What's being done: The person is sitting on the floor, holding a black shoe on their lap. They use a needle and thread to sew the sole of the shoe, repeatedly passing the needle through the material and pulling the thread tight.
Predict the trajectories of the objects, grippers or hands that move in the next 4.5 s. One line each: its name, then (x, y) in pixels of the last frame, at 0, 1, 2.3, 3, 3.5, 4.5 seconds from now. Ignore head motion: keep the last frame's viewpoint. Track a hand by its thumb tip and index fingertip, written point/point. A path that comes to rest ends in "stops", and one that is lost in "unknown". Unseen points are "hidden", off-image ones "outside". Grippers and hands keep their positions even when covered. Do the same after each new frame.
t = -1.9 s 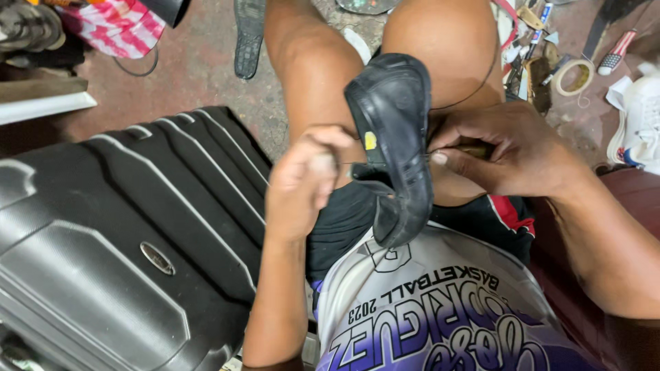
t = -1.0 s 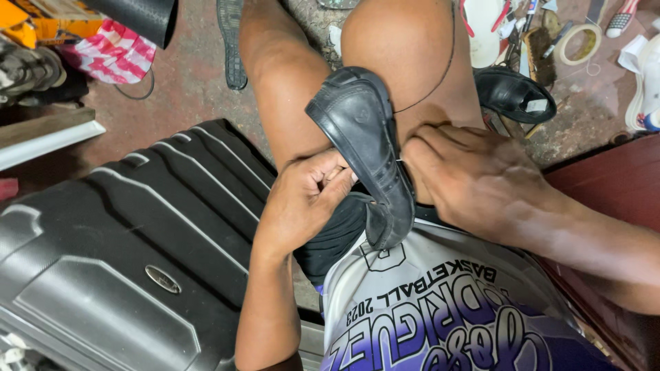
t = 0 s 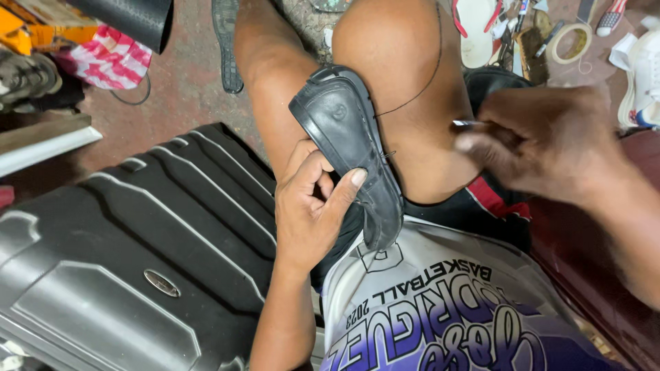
black leather shoe: (353, 155) (350, 139) (338, 166) (333, 163) (348, 153) (364, 153)
brass-handled sewing awl: (485, 128) (462, 149) (405, 178) (424, 198) (447, 107) (430, 170)
black thread: (428, 82) (425, 86) (417, 101) (393, 212) (412, 140) (427, 86)
left hand: (361, 172)/(345, 171) (415, 182)/(399, 151) (298, 200)/(292, 177) (371, 215)/(368, 159) (397, 208)/(369, 123) (356, 174)/(348, 175)
right hand: (459, 140)/(487, 130) (422, 160)/(427, 156) (384, 187)/(374, 165) (420, 227)/(419, 229) (464, 95)/(475, 88) (384, 206)/(400, 122)

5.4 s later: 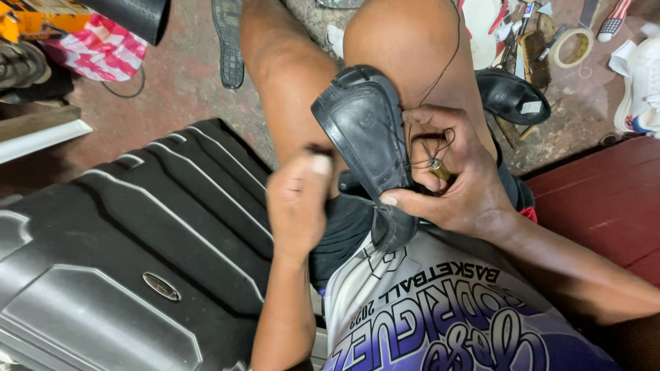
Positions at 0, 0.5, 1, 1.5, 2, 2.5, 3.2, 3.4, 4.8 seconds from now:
black leather shoe: (371, 155) (395, 151) (406, 146) (373, 147) (371, 158) (363, 156) (372, 159) (378, 155) (345, 192)
brass-handled sewing awl: (438, 168) (457, 163) (463, 159) (435, 158) (458, 177) (442, 174) (442, 149) (475, 116) (371, 223)
black thread: (435, 88) (444, 94) (443, 93) (452, 66) (443, 85) (444, 94) (452, 74) (454, 73) hidden
left hand: (327, 155)/(328, 177) (345, 171)/(336, 189) (347, 179)/(338, 157) (245, 167)/(240, 199) (371, 186)/(368, 175) (351, 180)/(344, 180) (389, 179)/(386, 174) (388, 179)/(386, 169) (314, 214)/(335, 166)
right hand: (388, 197)/(412, 120) (410, 190)/(436, 119) (419, 187)/(452, 116) (388, 182)/(410, 102) (424, 220)/(438, 126) (419, 190)/(423, 177) (418, 149)/(425, 165) (452, 122)/(444, 136) (399, 226)/(367, 211)

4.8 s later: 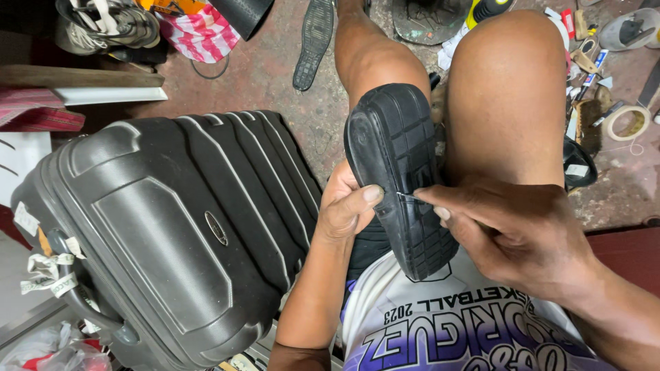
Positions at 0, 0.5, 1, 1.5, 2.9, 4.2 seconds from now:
black leather shoe: (402, 177) (404, 163) (424, 150) (429, 156) (430, 159) (427, 143)
brass-handled sewing awl: (428, 203) (452, 183) (481, 159) (505, 160) (474, 162) (516, 165)
black thread: hidden (350, 129) (357, 126) (358, 164) hidden (521, 108)
left hand: (371, 190)/(396, 154) (410, 181)/(409, 171) (436, 167)/(428, 150) (313, 141)/(308, 129) (418, 163)/(423, 160) (417, 162)/(414, 147)
right hand: (452, 213)/(429, 189) (473, 193)/(448, 170) (464, 156)/(463, 151) (477, 164)/(470, 152) (489, 175)/(502, 173) (481, 158)/(478, 129)

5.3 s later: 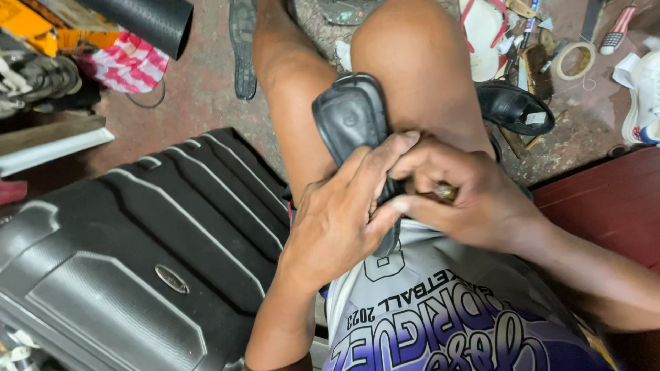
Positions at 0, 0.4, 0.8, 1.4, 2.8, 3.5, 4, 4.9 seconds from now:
black leather shoe: (359, 149) (354, 149) (353, 146) (369, 157) (365, 161) (370, 159) (370, 154) (343, 186)
brass-handled sewing awl: (443, 191) (453, 113) (465, 150) (437, 170) (471, 156) (447, 116) (460, 134) (376, 210)
black thread: (420, 127) (414, 136) (435, 94) (440, 91) (446, 86) (437, 70) (439, 70) (402, 75)
left hand: (403, 203)/(405, 129) (407, 207)/(390, 125) (408, 198)/(383, 111) (360, 164)/(363, 162) (351, 178)/(349, 165) (376, 169)/(369, 176) (386, 188)/(368, 132) (307, 197)/(326, 162)
right hand: (400, 203)/(404, 185) (457, 120)/(465, 113) (487, 145)/(480, 128) (390, 193)/(407, 121) (430, 162)/(439, 164) (431, 120)/(436, 144) (480, 103)/(449, 131) (406, 218)/(374, 201)

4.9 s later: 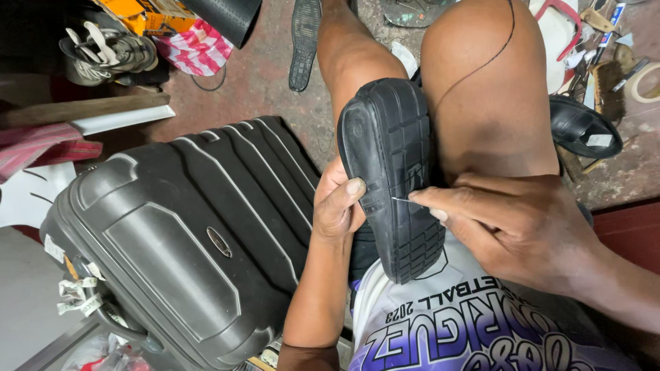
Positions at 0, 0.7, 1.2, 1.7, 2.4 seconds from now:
black leather shoe: (392, 177) (401, 168) (416, 166) (428, 166) (422, 165)
brass-handled sewing awl: (425, 203) (443, 186) (473, 179) (498, 165) (489, 172)
black thread: (480, 68) (480, 68) (482, 61) (476, 61) (481, 52)
left hand: (356, 183)/(378, 153) (400, 183)/(402, 168) (364, 156)/(371, 154) (403, 166)/(401, 151) (402, 162)/(409, 154)
right hand: (454, 215)/(424, 194) (466, 199)/(439, 173) (453, 182)/(459, 172) (470, 173)/(470, 165) (466, 176)/(460, 166)

